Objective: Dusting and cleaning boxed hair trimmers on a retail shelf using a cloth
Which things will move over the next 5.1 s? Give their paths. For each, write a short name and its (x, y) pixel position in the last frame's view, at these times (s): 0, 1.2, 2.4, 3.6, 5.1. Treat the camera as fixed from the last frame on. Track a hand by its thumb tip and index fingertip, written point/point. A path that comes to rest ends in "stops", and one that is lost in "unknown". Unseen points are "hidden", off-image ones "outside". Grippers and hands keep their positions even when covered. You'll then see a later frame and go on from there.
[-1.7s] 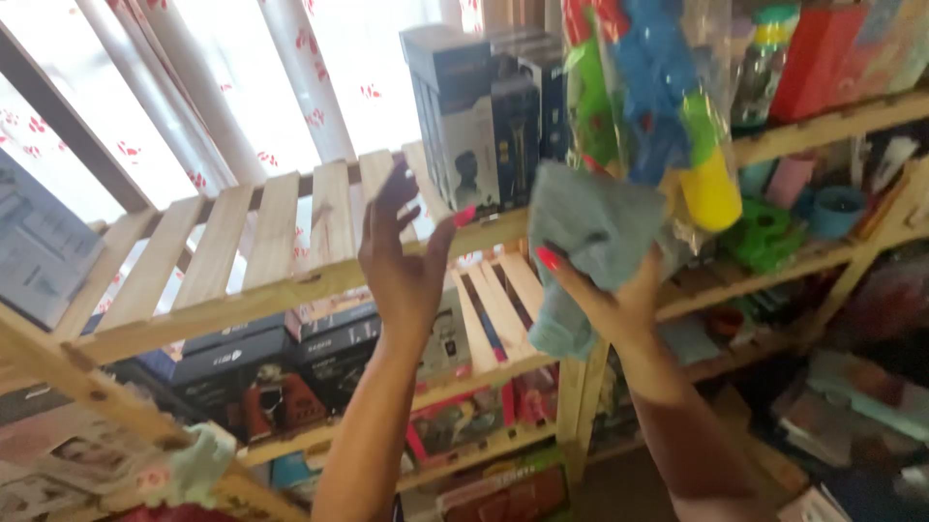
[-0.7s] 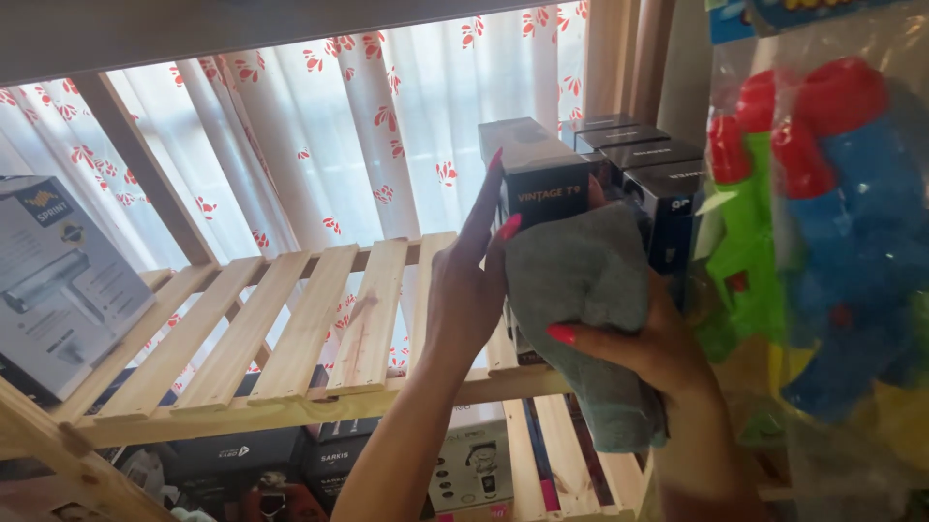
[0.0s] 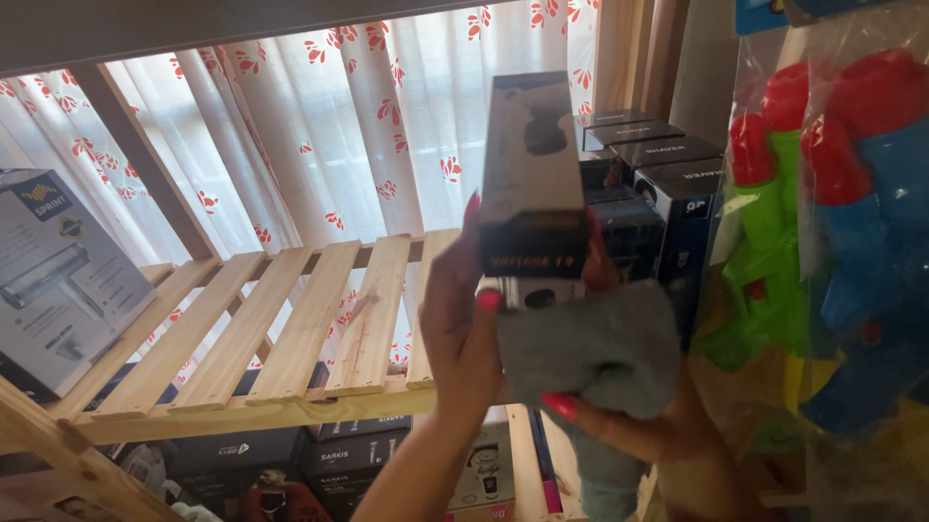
grey-blue cleaning cloth: (595, 370) outside outside outside outside
white and black Vintage T9 trimmer box: (531, 174) (472, 391) (427, 488) outside outside
left hand: (490, 292)/(480, 226) (376, 506)/(378, 432) outside/(419, 442) outside outside
right hand: (557, 403)/(605, 260) (650, 464)/(681, 434) outside outside outside

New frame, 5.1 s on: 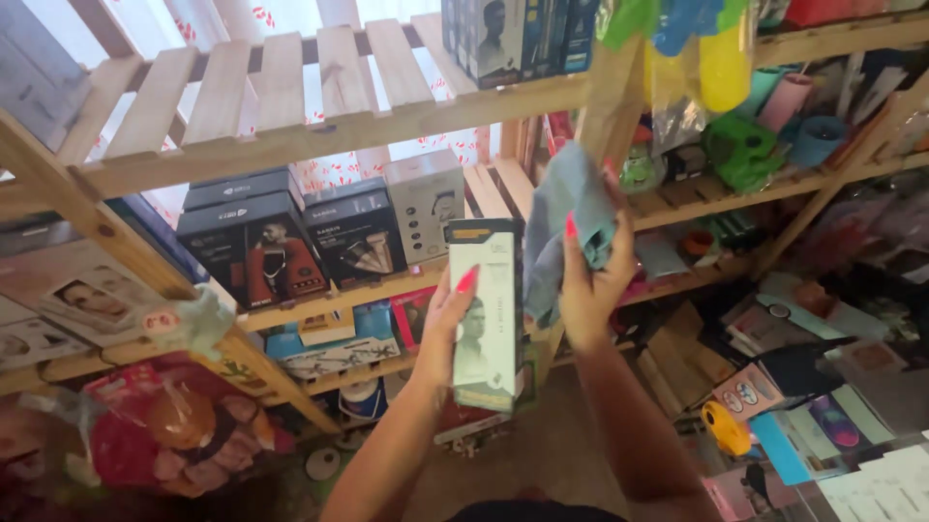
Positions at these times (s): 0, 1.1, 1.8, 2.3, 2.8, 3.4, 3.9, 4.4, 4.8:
grey-blue cleaning cloth: (566, 229) (588, 347) (601, 348) (580, 217) (572, 338) (564, 233) (564, 361) (593, 314) (636, 315)
white and black Vintage T9 trimmer box: (485, 316) (490, 245) (496, 249) (524, 261) (515, 248) (531, 276) (480, 254) (498, 252) (506, 272)
left hand: (476, 278)/(471, 250) (534, 251)/(465, 239) (552, 292)/(521, 262) (543, 268)/(504, 245) (499, 259)/(488, 231) (499, 285)/(537, 264) (460, 271)/(515, 266) (462, 268)/(529, 269) (473, 281)/(521, 277)
right hand: (565, 225)/(609, 193) (581, 302)/(582, 270) (564, 319)/(569, 291) (548, 240)/(566, 168) (562, 338)/(571, 299) (570, 251)/(550, 212) (569, 364)/(535, 373) (558, 368)/(529, 364) (638, 341)/(612, 315)

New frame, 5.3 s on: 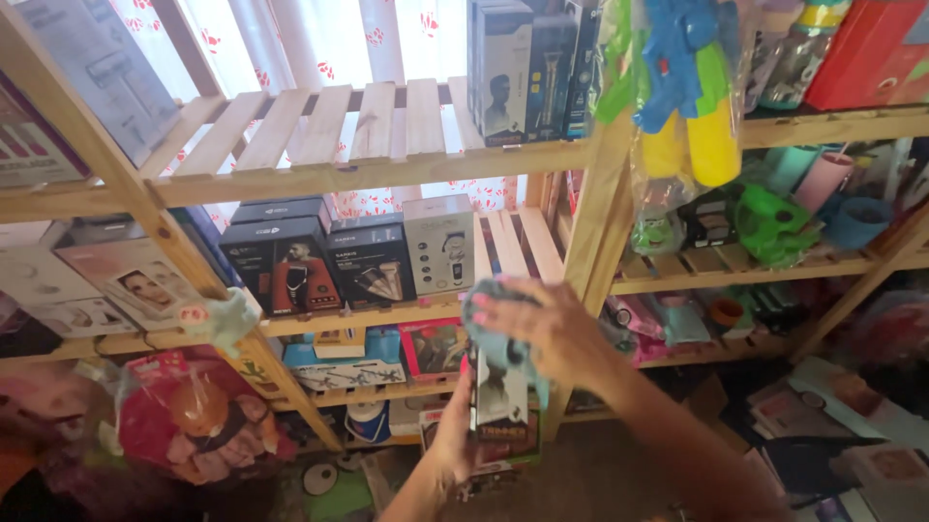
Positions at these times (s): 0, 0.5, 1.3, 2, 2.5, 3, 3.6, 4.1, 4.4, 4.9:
grey-blue cleaning cloth: (501, 326) (552, 330) (572, 401) (525, 302) (517, 303) (520, 303) (531, 313) (583, 292) (564, 222) (523, 159)
white and black Vintage T9 trimmer box: (501, 380) (504, 405) (550, 296) (503, 248) stops
left hand: (468, 359)/(516, 378) (475, 395)/(510, 401) (505, 310)/(524, 303) (491, 281)/(483, 260) (494, 287)/(479, 268) (486, 290)/(481, 284) (490, 304)/(490, 305) (535, 272)/(520, 243) (511, 184)/(478, 145) (504, 128)/(461, 77)
right hand: (501, 333)/(470, 321) (530, 340)/(501, 311) (538, 383)/(536, 351) (506, 288)/(515, 265) (501, 289)/(518, 275) (507, 288)/(522, 276) (520, 303)/(538, 295) (554, 266)/(567, 263) (538, 213)/(572, 168) (502, 155)/(536, 101)

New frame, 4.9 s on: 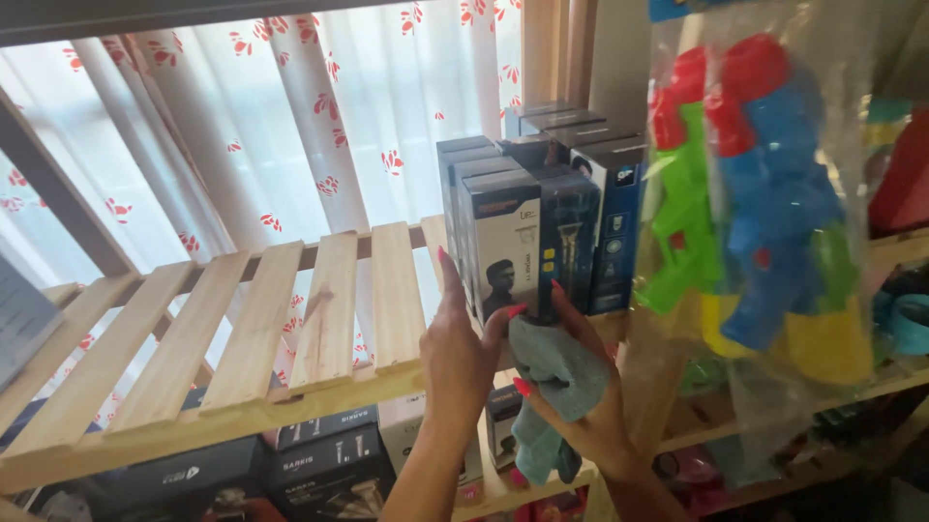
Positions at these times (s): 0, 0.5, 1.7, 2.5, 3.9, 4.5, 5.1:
grey-blue cleaning cloth: (555, 389) (546, 374) outside outside outside outside outside
white and black Vintage T9 trimmer box: (507, 254) (506, 257) (551, 479) outside outside outside outside
left hand: (508, 311)/(438, 251) (500, 309)/(465, 269) outside outside outside outside outside
right hand: (518, 378)/(559, 294) (514, 368)/(545, 291) outside outside outside outside outside

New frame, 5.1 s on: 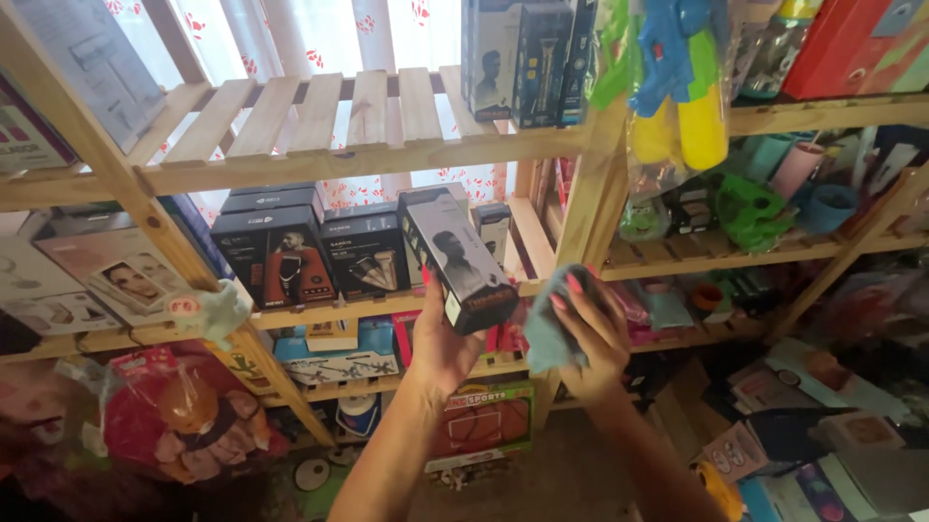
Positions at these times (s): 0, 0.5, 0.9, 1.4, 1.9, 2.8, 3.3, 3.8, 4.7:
grey-blue cleaning cloth: (557, 322) (540, 349) (550, 363) (491, 275) (545, 362) (479, 293) (539, 405) (495, 291) (500, 302)
white and black Vintage T9 trimmer box: (457, 258) (466, 275) (458, 283) (442, 272) (478, 272) (483, 291) (450, 280) (469, 346) (488, 306)
left hand: (433, 269)/(474, 263) (508, 312)/(479, 259) (486, 309)/(488, 288) (477, 321)/(484, 297) (450, 300)/(463, 273) (448, 315)/(479, 293) (413, 302)/(464, 295) (440, 338)/(466, 328) (455, 324)/(502, 321)
right hand: (552, 325)/(545, 304) (513, 320)/(543, 292) (530, 333)/(566, 309) (463, 297)/(462, 219) (508, 347)/(522, 312) (469, 316)/(461, 260) (512, 404)/(508, 397) (484, 315)/(456, 268) (496, 306)/(479, 273)

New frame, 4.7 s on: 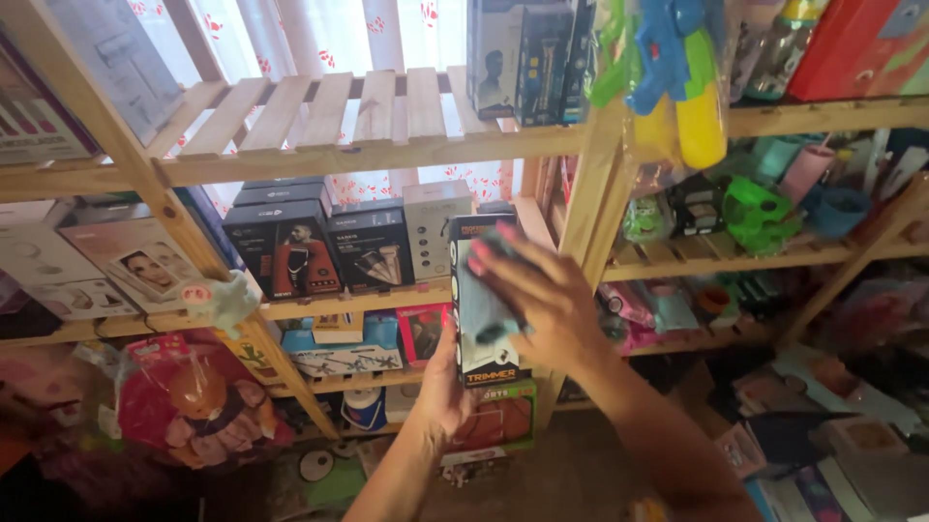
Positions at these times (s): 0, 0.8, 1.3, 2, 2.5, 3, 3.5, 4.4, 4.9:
grey-blue cleaning cloth: (493, 293) (589, 395) (571, 350) (524, 318) (515, 308) (510, 308) (507, 310) (528, 302) (540, 210)
white and black Vintage T9 trimmer box: (486, 300) (531, 289) (525, 260) (501, 243) (494, 233) (491, 232) (488, 232) (489, 212) (489, 212)
left hand: (452, 316)/(500, 315) (501, 305)/(523, 306) (511, 328)/(500, 286) (498, 281)/(484, 260) (495, 275)/(476, 252) (491, 280)/(473, 264) (488, 279)/(474, 273) (484, 288)/(476, 289) (498, 179)/(475, 154)
right hand: (491, 297)/(473, 264) (538, 376)/(533, 331) (530, 333)/(530, 303) (499, 297)/(514, 287) (499, 290)/(508, 263) (493, 284)/(502, 266) (492, 286)/(500, 266) (506, 282)/(514, 254) (521, 204)/(545, 148)

